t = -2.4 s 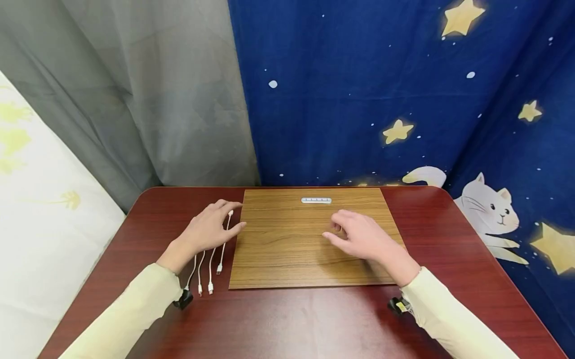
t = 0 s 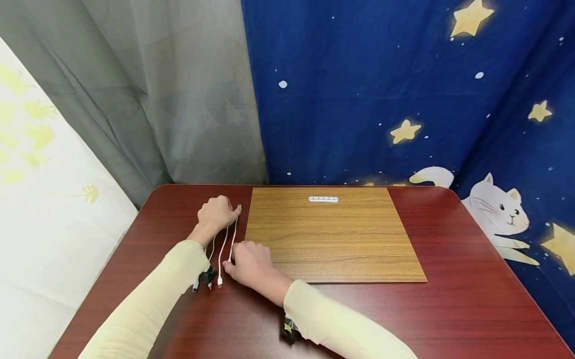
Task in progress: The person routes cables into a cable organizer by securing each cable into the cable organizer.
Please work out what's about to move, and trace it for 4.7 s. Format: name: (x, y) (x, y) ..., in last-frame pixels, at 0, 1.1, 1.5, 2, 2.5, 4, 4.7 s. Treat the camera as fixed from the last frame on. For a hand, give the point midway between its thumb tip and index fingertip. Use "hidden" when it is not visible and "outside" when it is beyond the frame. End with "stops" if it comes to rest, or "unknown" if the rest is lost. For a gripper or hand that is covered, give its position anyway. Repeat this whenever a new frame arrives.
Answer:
white USB cable: (234, 236) (235, 233) (231, 234) (229, 235) (227, 234) (255, 223) (268, 222)
left hand: (229, 214) (231, 213) (229, 212) (228, 212) (226, 206) (251, 193) (265, 192)
right hand: (226, 264) (224, 266) (224, 267) (225, 267) (227, 263) (253, 262) (265, 262)

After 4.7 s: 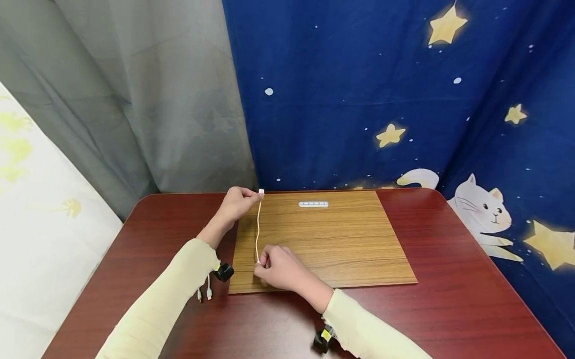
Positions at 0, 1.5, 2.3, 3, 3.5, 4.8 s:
white USB cable: (258, 228) (280, 225) (292, 223) (295, 222) (301, 223) (305, 222)
left hand: (255, 198) (276, 197) (285, 196) (291, 197) (294, 199) (297, 198)
right hand: (256, 268) (277, 263) (289, 258) (293, 254) (298, 253) (306, 248)

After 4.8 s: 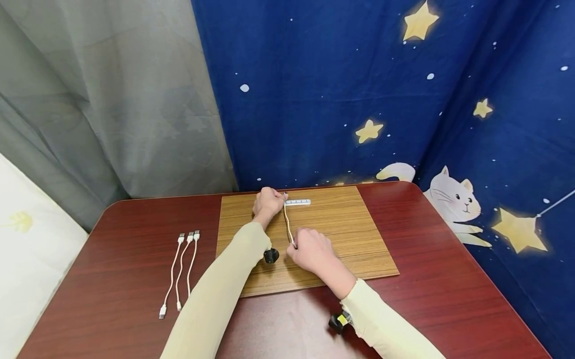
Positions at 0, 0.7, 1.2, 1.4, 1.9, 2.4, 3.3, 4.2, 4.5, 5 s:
left hand: (279, 198) (280, 197) (280, 197) (280, 197) (280, 197) (280, 197) (275, 195) (257, 201) (251, 211) (222, 227)
right hand: (290, 248) (293, 246) (291, 249) (290, 250) (288, 250) (285, 250) (282, 248) (278, 242) (277, 245) (275, 247)

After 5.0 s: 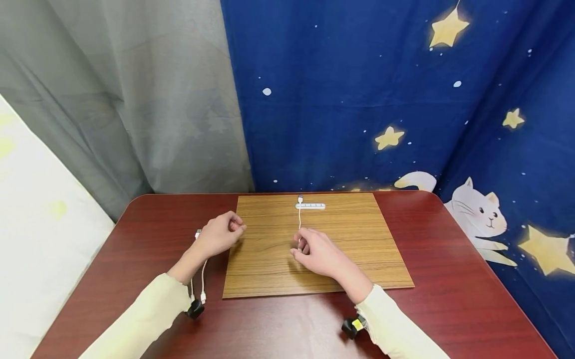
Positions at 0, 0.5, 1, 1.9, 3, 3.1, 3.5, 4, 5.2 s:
white USB cable: (203, 269) (203, 269) (203, 269) (203, 269) (203, 269) (203, 269) (203, 269) (203, 269) (191, 264)
left hand: (237, 226) (217, 234) (202, 232) (200, 231) (201, 231) (202, 230) (205, 231) stops
right hand: (288, 249) (284, 250) (270, 252) (249, 265) (219, 288) (216, 289) (208, 292) (203, 294) (198, 299)

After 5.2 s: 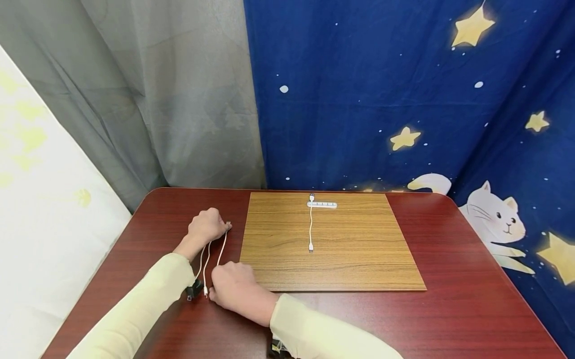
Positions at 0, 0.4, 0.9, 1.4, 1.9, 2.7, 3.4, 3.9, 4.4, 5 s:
white USB cable: (219, 257) (220, 257) (221, 258) (221, 257) (222, 254) (223, 250) (227, 246) (233, 242) (239, 238) (248, 234)
left hand: (219, 229) (219, 228) (219, 228) (219, 230) (215, 226) (215, 218) (217, 214) (222, 211) (228, 207) (235, 204)
right hand: (211, 292) (212, 294) (211, 296) (214, 294) (223, 290) (226, 286) (230, 283) (238, 282) (245, 277) (252, 274)

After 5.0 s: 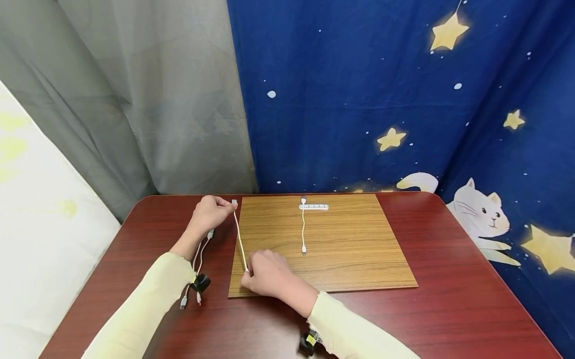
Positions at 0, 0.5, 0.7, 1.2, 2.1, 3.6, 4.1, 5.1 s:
white USB cable: (240, 237) (245, 236) (246, 236) (253, 234) (263, 233) (271, 236) (275, 234) (284, 229)
left hand: (227, 208) (233, 207) (233, 207) (242, 204) (251, 203) (263, 206) (266, 204) (276, 200)
right hand: (245, 277) (249, 276) (252, 275) (259, 273) (266, 271) (273, 277) (276, 274) (285, 268)

